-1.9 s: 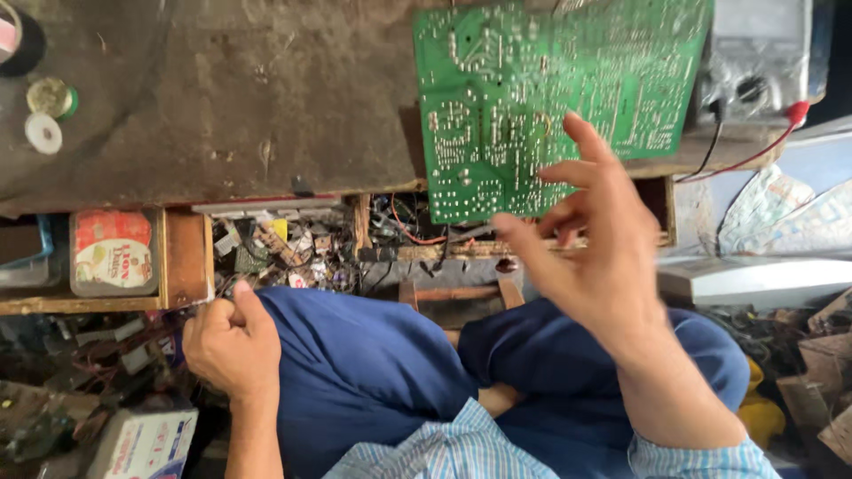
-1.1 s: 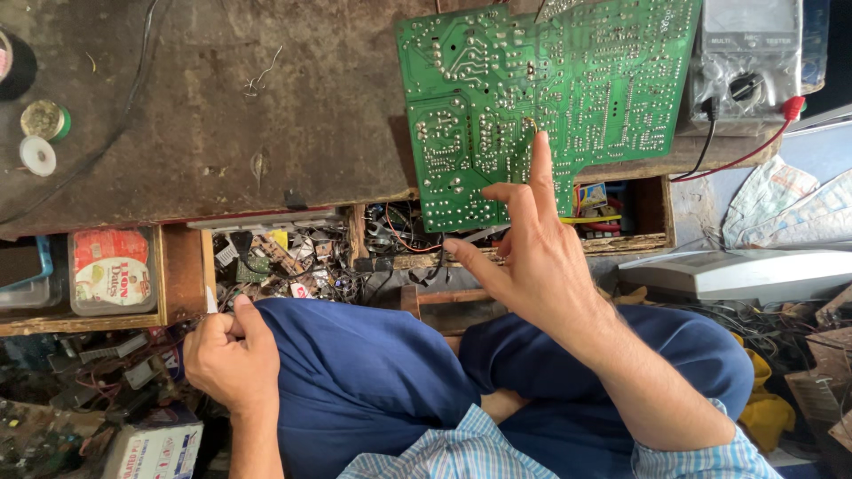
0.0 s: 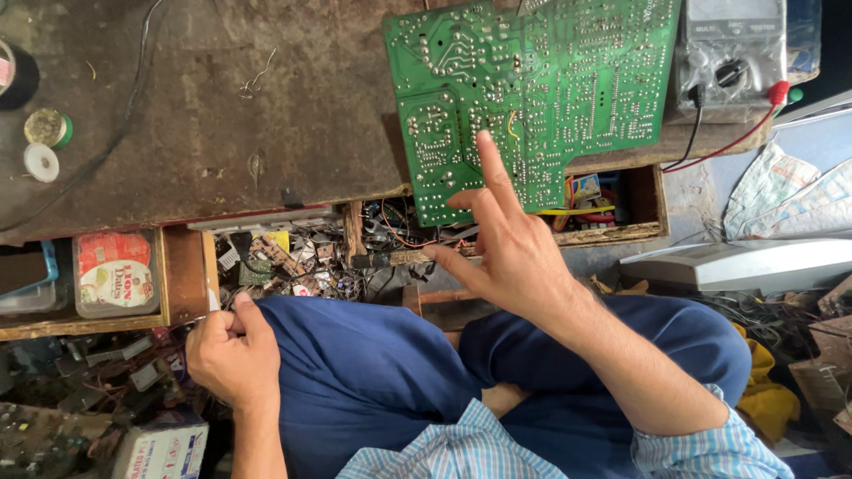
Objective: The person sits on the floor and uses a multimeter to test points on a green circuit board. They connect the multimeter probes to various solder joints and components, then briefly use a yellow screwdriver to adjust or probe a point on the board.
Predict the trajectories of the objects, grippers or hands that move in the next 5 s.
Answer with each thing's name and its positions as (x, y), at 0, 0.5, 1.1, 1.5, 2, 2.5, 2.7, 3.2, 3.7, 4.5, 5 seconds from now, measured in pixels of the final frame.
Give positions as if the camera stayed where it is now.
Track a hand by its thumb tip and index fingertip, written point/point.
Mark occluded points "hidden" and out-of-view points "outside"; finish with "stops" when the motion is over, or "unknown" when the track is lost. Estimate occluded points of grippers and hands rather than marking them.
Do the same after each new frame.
thin yellow screwdriver: hidden hidden hidden hidden hidden hidden hidden hidden hidden (570, 203) (616, 210)
right hand: (432, 251)/(458, 199) (625, 215)/(610, 226) (776, 188)/(739, 216) (716, 177)/(723, 203) (715, 180)/(723, 204) (605, 203)/(628, 223) (512, 248)/(537, 204) (493, 261)/(518, 199) (508, 259)/(527, 204) (594, 200)/(595, 190) (644, 190)/(670, 177)

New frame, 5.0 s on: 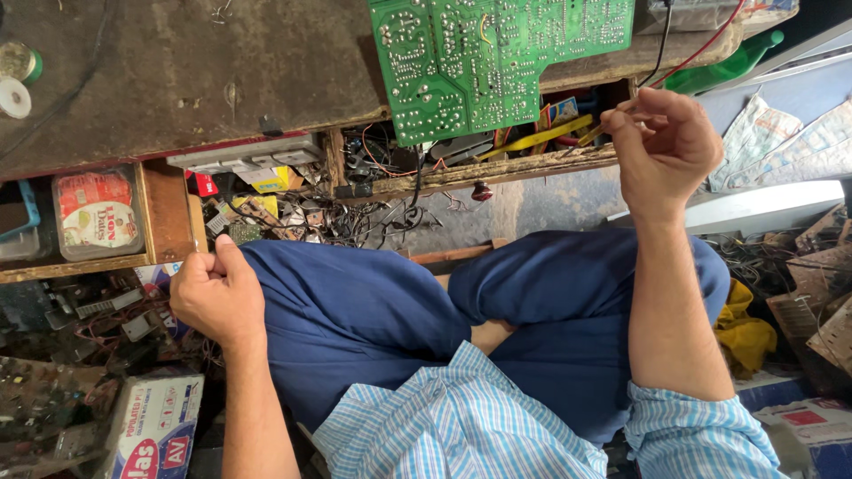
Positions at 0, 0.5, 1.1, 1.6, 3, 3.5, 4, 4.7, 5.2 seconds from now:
thin yellow screwdriver: (592, 134) (598, 126) (633, 109) (639, 111) (623, 108) stops
right hand: (619, 112)/(643, 94) (582, 132)/(597, 108) (617, 108)/(641, 89) (612, 110)/(639, 96) (605, 109)/(622, 93) stops

